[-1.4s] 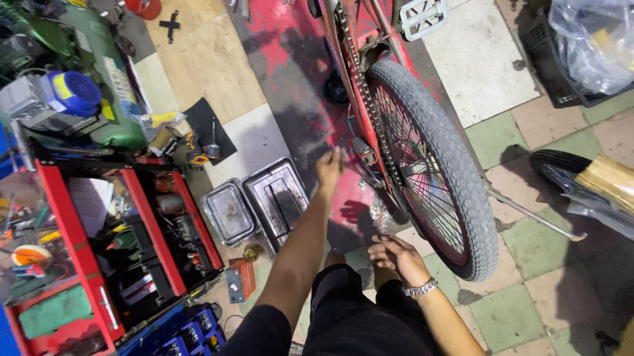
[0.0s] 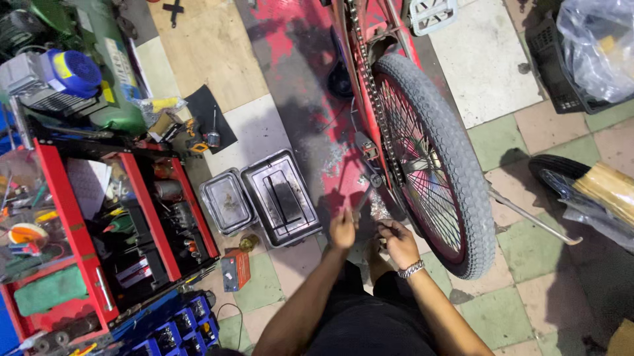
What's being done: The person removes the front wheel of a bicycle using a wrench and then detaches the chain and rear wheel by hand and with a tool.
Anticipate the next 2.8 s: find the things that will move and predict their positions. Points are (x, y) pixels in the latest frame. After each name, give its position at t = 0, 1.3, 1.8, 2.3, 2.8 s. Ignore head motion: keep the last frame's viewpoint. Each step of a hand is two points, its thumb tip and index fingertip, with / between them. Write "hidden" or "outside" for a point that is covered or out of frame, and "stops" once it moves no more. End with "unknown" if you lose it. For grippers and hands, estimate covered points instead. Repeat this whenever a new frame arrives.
metal wrench: (363, 200) (363, 202) (374, 195) (354, 182) (367, 220)
left hand: (348, 206)/(358, 215) (347, 218)/(355, 225) (372, 190)/(369, 177) (336, 170)/(343, 180) (364, 258)/(359, 246)
right hand: (382, 227)/(377, 223) (378, 220)/(373, 217) (384, 214)/(377, 209) (379, 220)/(375, 215) (363, 207)/(356, 210)

